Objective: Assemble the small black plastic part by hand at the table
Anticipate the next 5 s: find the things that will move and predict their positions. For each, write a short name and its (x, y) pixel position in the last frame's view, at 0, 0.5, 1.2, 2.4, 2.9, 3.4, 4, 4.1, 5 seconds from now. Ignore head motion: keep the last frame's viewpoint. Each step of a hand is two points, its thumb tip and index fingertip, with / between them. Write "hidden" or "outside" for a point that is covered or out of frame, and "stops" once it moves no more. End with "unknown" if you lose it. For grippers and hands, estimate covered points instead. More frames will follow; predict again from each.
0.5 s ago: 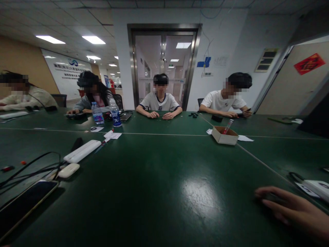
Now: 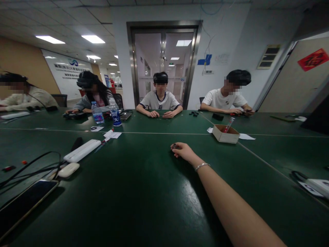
right hand: (173, 151)/(172, 148) (170, 150)/(169, 146) (168, 151)/(168, 148) (172, 148)/(172, 142) (173, 149)/(172, 142) (173, 150)/(172, 142) (173, 148)/(172, 142) (173, 148)/(172, 142) (173, 145)/(173, 142)

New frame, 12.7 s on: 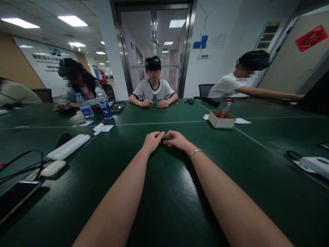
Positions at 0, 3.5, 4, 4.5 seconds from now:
small black plastic part with metal tip: (163, 139) hidden (107, 197) (157, 148)

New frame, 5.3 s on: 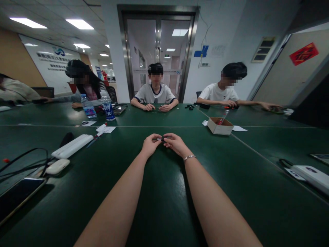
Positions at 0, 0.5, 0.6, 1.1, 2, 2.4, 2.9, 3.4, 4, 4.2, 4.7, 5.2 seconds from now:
left hand: (161, 141)/(161, 138) (161, 135)/(161, 140) (159, 134)/(160, 140) (160, 134)/(161, 140) (159, 133)/(160, 142) (158, 132)/(159, 142) (160, 134)/(160, 141) (158, 135)/(159, 134) (157, 136)/(160, 135) stops

